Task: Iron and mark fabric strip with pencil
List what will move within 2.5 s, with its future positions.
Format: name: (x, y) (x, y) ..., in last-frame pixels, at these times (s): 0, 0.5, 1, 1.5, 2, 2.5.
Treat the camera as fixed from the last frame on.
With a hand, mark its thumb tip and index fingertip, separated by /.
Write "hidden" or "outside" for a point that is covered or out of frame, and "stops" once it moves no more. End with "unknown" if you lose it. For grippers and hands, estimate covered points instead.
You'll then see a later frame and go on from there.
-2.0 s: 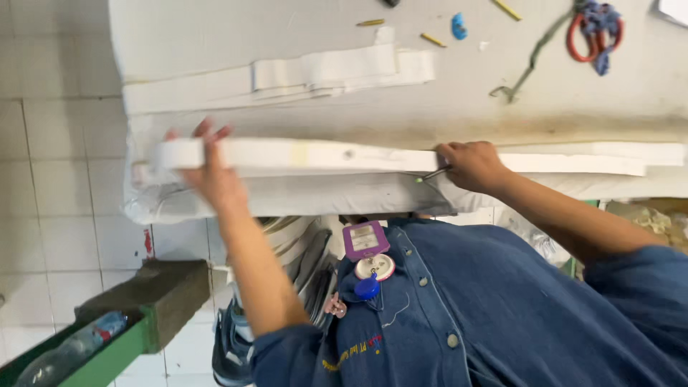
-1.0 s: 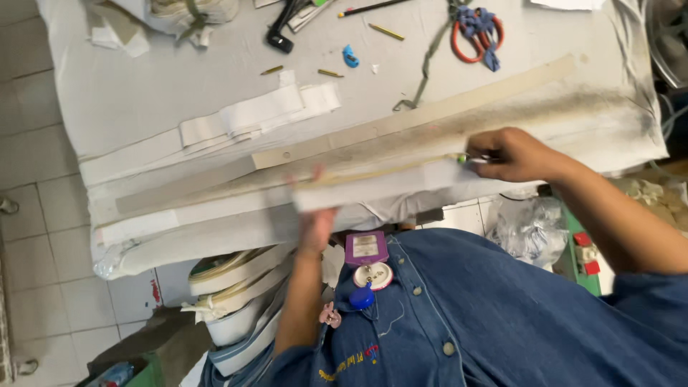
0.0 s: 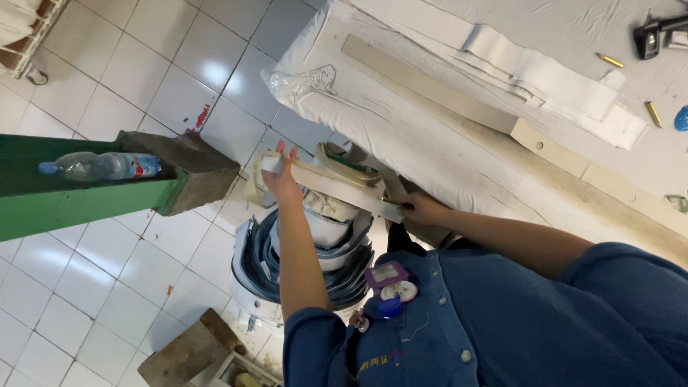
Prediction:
black pencil with green end: (396, 202) (548, 84) (564, 71) (517, 18) outside outside
white fabric strip: (328, 185) (370, 175) hidden hidden hidden hidden
white fabric strip: hidden (502, 57) (522, 59) (455, 6) (570, 157) (557, 218)
left hand: (291, 158)/(283, 152) (339, 161)/(317, 151) (456, 106)/(439, 89) outside outside (321, 66)/(305, 68)
right hand: (394, 217)/(395, 212) (535, 115)/(543, 102) (566, 101)/(569, 94) (501, 69)/(510, 51) outside outside

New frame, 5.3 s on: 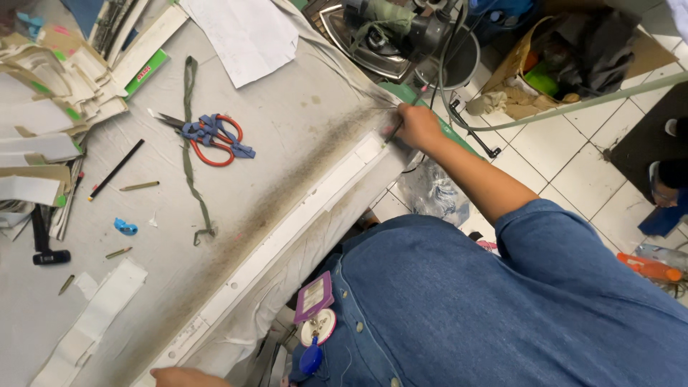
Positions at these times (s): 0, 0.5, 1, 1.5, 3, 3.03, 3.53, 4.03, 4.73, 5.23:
black pencil with green end: (400, 126) (373, 132) (372, 16) (404, 112) (321, 197) (319, 192) (268, 247) (251, 254) (309, 165) (431, 193)
steam iron with hose: (376, 38) (376, 38) (369, 42) (405, 138) (342, 192) (341, 189) (299, 226) (290, 228) (271, 247) (271, 247)
long cardboard template strip: (263, 254) (203, 327) stops
white fabric strip: (270, 259) (264, 264) (209, 332) stops
left hand: (171, 341)/(146, 348) (356, 166)/(356, 158) (369, 175)/(367, 160) (364, 184)/(356, 169) (289, 249)/(274, 234) (297, 247)/(288, 232) (208, 322)/(212, 321) (236, 295)/(241, 297) outside outside
right hand: (391, 140)/(402, 130) (374, 145)/(366, 146) (352, 39)/(357, 2) (388, 142)/(396, 125) (314, 224)/(319, 201) (313, 223)/(320, 200) (270, 273)/(265, 250) (250, 285)/(252, 260) (305, 202)/(299, 168) (419, 196)/(422, 194)

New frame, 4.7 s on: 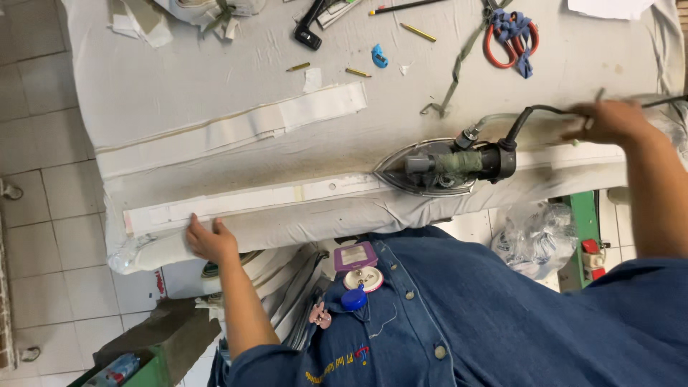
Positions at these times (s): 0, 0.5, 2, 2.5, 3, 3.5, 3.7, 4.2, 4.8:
black pencil with green end: (589, 116) (637, 222) (414, 185) (474, 148) (391, 166) (365, 167) (325, 178) (282, 188) (198, 198)
steam iron with hose: (435, 168) (435, 168) (429, 194) (467, 163) (402, 175) (380, 176) (349, 183) (319, 186) (259, 194)
left hand: (217, 225)/(195, 221) (243, 213)/(236, 208) (324, 191)/(319, 170) (359, 191)/(353, 181) (293, 193)/(291, 191) (303, 201)/(302, 200) (269, 215)/(268, 206) (241, 206)/(238, 189) (183, 228)/(177, 221)
right hand: (554, 144)/(560, 115) (623, 217)/(621, 218) (396, 209)/(404, 191) (450, 156)/(456, 148) (374, 187)/(379, 170) (351, 191)/(355, 171) (311, 201)/(315, 179) (270, 211)/(275, 189) (188, 220)/(195, 200)

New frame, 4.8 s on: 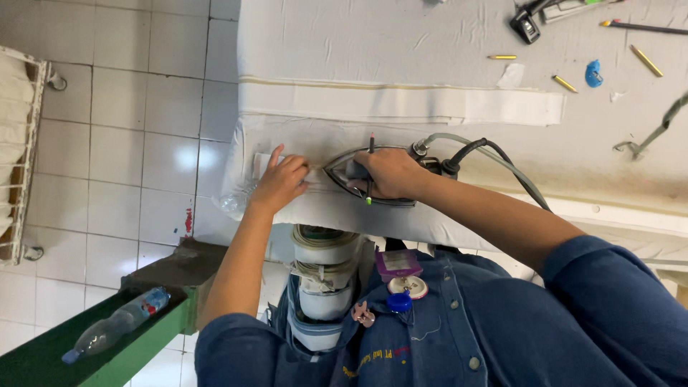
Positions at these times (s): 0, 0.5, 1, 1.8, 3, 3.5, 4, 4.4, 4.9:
black pencil with green end: (370, 170) (361, 171) (287, 152) (352, 158) hidden (653, 217) (676, 216) (654, 167) (328, 188)
steam iron with hose: (381, 174) (366, 178) (303, 167) (369, 174) hidden hidden hidden hidden hidden
left hand: (309, 191)/(306, 182) (294, 177)/(292, 173) (245, 181)/(253, 183) (270, 182)/(276, 155) (465, 205)/(473, 195) (477, 205)/(485, 200) (365, 184)/(377, 179) (329, 181)/(318, 170) (287, 176)/(279, 157)
right hand: (357, 191)/(361, 170) (346, 191)/(353, 170) (275, 173)/(282, 154) (343, 167)/(352, 162) unknown

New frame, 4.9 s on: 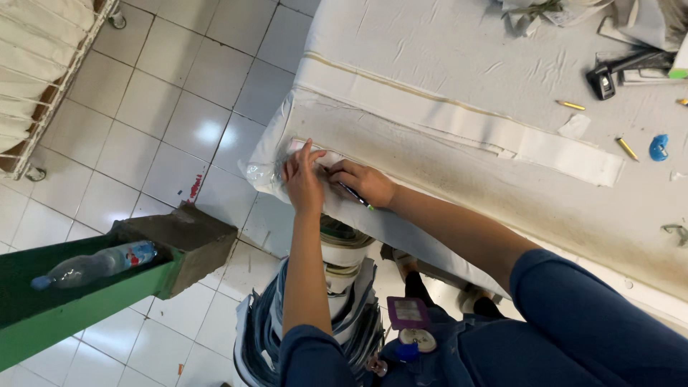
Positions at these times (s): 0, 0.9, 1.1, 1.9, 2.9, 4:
black pencil with green end: (349, 190) (556, 260) (492, 242) (347, 181) (578, 287) (506, 269)
left hand: (312, 168)/(311, 147) (329, 182)/(330, 162) (322, 179)/(330, 164) (307, 176)/(307, 149) (482, 256)/(501, 250) (430, 228)/(441, 220)
right hand: (336, 191)/(335, 187) (527, 253)/(520, 240) (475, 241)/(467, 229) (331, 183)/(330, 177) (564, 285)/(555, 276) (491, 267)/(482, 259)

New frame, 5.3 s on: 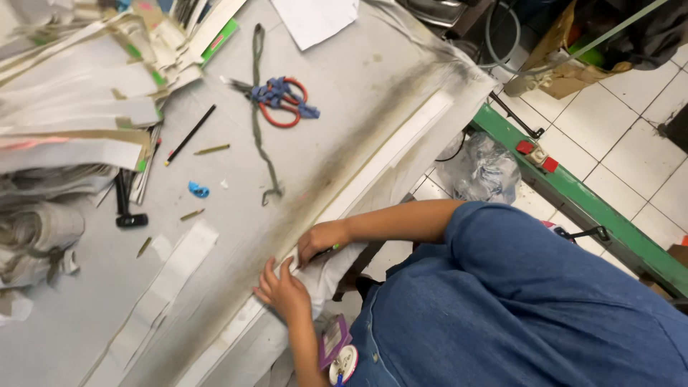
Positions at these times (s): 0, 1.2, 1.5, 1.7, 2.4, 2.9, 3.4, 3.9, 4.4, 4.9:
black pencil with green end: (320, 255) (480, 81) (471, 101) (478, 118) (471, 97) (451, 111) (413, 165) (361, 192) (292, 285) (217, 355)
left hand: (293, 283)/(295, 268) (417, 135)/(428, 113) (417, 134)/(429, 109) (421, 131)/(433, 107) (412, 144)/(421, 126) (415, 142)/(421, 127) (359, 207)/(358, 194) (315, 257)/(313, 247) (269, 313)/(264, 303) (208, 378)/(205, 373)
right hand: (311, 269)/(305, 275) (464, 96)/(459, 95) (447, 108)/(449, 102) (453, 116)/(454, 114) (441, 108)/(445, 104) (428, 118)/(432, 115) (392, 184)/(390, 179) (349, 226)/(348, 219) (281, 304)/(280, 298) (214, 381)/(209, 376)

